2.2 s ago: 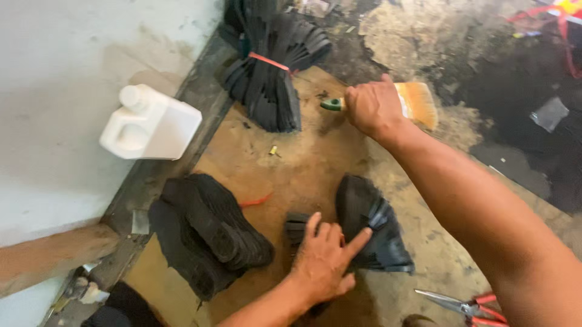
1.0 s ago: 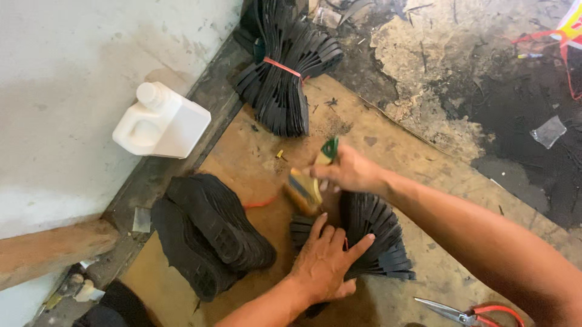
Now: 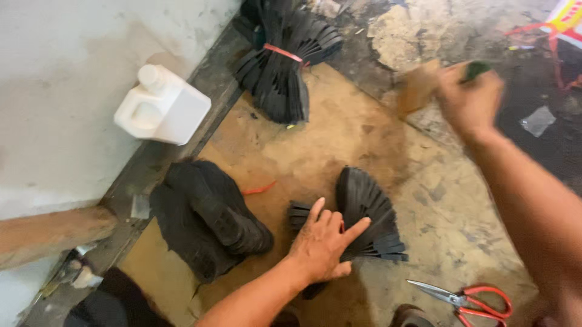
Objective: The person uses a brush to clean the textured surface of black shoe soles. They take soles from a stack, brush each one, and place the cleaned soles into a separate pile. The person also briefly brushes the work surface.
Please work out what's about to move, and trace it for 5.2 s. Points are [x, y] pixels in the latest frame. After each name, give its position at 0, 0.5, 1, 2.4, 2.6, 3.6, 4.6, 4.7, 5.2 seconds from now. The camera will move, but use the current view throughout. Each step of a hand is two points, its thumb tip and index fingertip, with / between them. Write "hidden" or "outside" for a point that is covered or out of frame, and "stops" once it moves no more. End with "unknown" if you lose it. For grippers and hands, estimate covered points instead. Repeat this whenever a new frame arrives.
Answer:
wide brush with green-tipped wooden handle: [436, 84] [462, 111] [461, 261] [452, 247] [414, 252] [357, 307] [499, 245] [571, 212] [530, 205]
bundle of black soles tied with red string: [353, 224] [353, 230] [356, 226] [360, 157] [356, 165] stops
left hand: [347, 268]/[366, 219] [347, 272]/[365, 221] [351, 252]/[363, 204] [344, 208]/[354, 165] [343, 249]/[369, 216] [304, 312]/[308, 287] [329, 292]/[323, 279] [331, 286]/[323, 279] [323, 274]/[310, 277]
right hand: [443, 63]/[440, 79] [460, 118]/[460, 111] [472, 272]/[458, 262] [455, 262]/[454, 249] [405, 262]/[405, 248] [368, 326]/[372, 311] [495, 258]/[492, 246] [534, 227]/[533, 216] [543, 206]/[544, 190]

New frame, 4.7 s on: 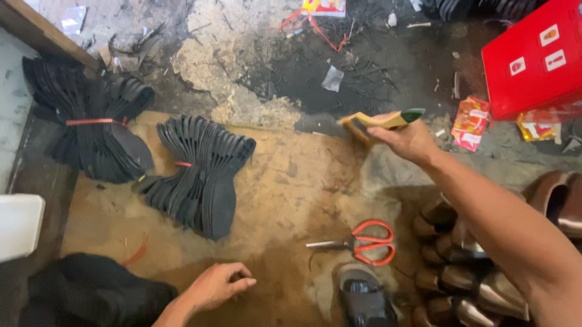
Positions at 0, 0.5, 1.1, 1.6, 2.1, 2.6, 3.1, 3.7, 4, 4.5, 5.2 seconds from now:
wide brush with green-tipped wooden handle: [377, 124] [359, 132] [453, 100] [387, 70] [321, 89] [275, 44] [300, 148] [341, 182] [340, 178] [316, 184] [313, 194]
left hand: [252, 282]/[248, 282] [249, 277]/[242, 286] [251, 279]/[242, 289] [251, 278]/[243, 288] [251, 278]/[241, 288] [253, 276]/[242, 288] [253, 272]/[245, 279] [248, 269]/[241, 279] [247, 268]/[237, 274] [226, 258]/[222, 248] [248, 168]/[254, 136]
right hand: [365, 146]/[362, 139] [365, 129]/[362, 117] [441, 103]/[455, 98] [373, 67]/[387, 59] [323, 98]/[329, 94] [271, 62]/[279, 58] [310, 146]/[300, 143] [347, 181]/[346, 171] [344, 183]/[349, 175] [322, 196]/[327, 186] [319, 203]/[321, 195]

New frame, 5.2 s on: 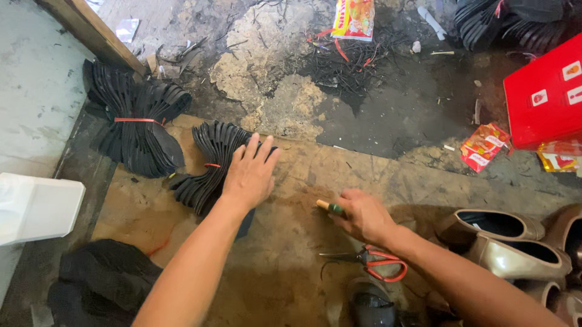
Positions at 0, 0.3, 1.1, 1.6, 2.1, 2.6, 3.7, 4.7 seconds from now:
wide brush with green-tipped wooden handle: [329, 208] [330, 210] [329, 226] [338, 253] [301, 203] [340, 148] [298, 258] [330, 177]
black shoe sole: hidden hidden [244, 193] [276, 199] [290, 231] [293, 226] [298, 214] [295, 217]
left hand: [269, 178]/[277, 148] [270, 170]/[277, 155] [281, 200]/[284, 195] [257, 237]/[250, 215] [277, 273]/[270, 256] [277, 270]/[273, 256] [264, 254]/[275, 253] [286, 269]/[278, 244]
right hand: [334, 218]/[337, 209] [336, 222]/[334, 212] [332, 239]/[328, 229] [340, 259]/[330, 251] [309, 213]/[310, 204] [323, 166]/[330, 167] [304, 279]/[305, 274] [327, 185]/[330, 176]

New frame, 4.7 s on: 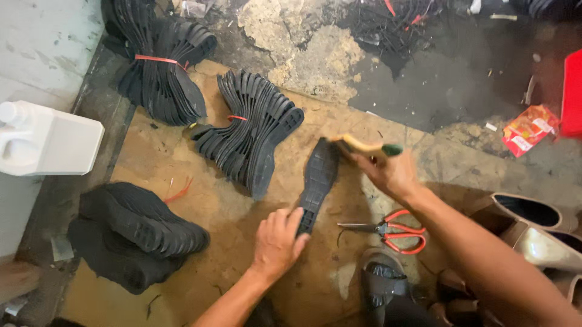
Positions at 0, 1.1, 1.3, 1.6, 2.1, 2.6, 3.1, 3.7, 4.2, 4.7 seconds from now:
wide brush with green-tipped wooden handle: [360, 148] [363, 164] [333, 177] [378, 135] [315, 272] [335, 202] [325, 162] [348, 170] [389, 140] [388, 144]
black shoe sole: [316, 185] [326, 186] [325, 183] [318, 182] [319, 180] [285, 185] [295, 199] [259, 225] [250, 233] [250, 233]
left hand: [302, 236]/[296, 211] [298, 249]/[302, 229] [296, 247]/[299, 231] [287, 225]/[280, 205] [306, 225]/[306, 202] [264, 209]/[265, 198] [275, 231]/[282, 215] [251, 257]/[248, 231] [260, 199]/[249, 199] [255, 198]/[246, 197]
right hand: [356, 156]/[359, 146] [353, 181]/[352, 169] [343, 184]/[341, 174] [364, 150]/[369, 151] [322, 284]/[331, 272] [334, 213]/[339, 212] [324, 170]/[326, 163] [343, 185]/[346, 176] [378, 145]/[390, 155] [376, 149]/[388, 159]

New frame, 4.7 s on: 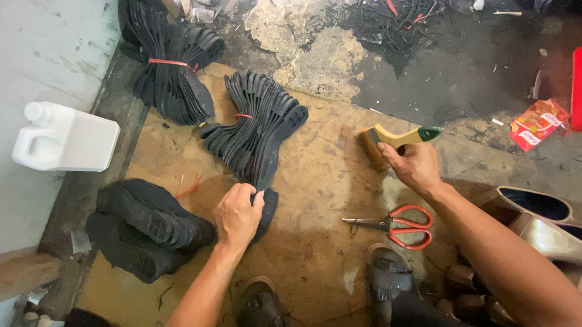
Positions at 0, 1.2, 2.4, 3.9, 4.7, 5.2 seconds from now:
wide brush with green-tipped wooden handle: [393, 141] [393, 143] [362, 143] [339, 220] [342, 172] [376, 127]
black shoe sole: hidden [288, 189] [322, 196] [325, 184] [326, 190] [328, 189]
left hand: [262, 195]/[253, 194] [279, 193]/[275, 185] [308, 272]/[315, 255] [284, 231]/[292, 221] [313, 270]/[312, 251] [312, 267]/[312, 249]
right hand: [381, 146]/[394, 157] [382, 147]/[387, 146] [359, 164]/[365, 162] [338, 249]/[341, 242] [344, 187]/[339, 177] [364, 148]/[369, 144]

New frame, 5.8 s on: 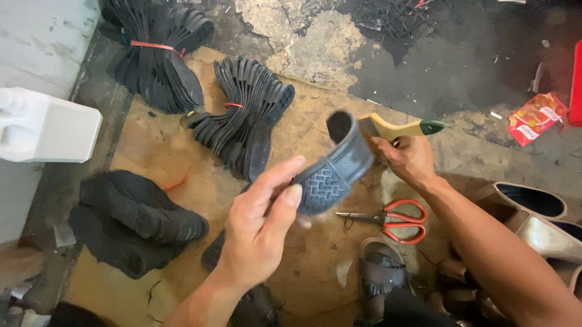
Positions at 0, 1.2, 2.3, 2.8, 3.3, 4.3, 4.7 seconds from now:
wide brush with green-tipped wooden handle: [393, 130] [372, 126] [303, 278] [309, 206] [314, 215] [305, 228] [316, 180]
black shoe sole: [335, 169] [317, 179] [299, 159] [315, 180] [313, 181] stops
left hand: [292, 200]/[296, 172] [294, 229]/[290, 211] [276, 190]/[276, 176] [281, 225]/[287, 215] [282, 221]/[285, 208] stops
right hand: [377, 140]/[380, 130] [353, 147]/[360, 151] [321, 281]/[321, 272] [316, 200]/[313, 185] [326, 222]/[319, 210] [326, 229]/[324, 222] [333, 193]/[341, 189]

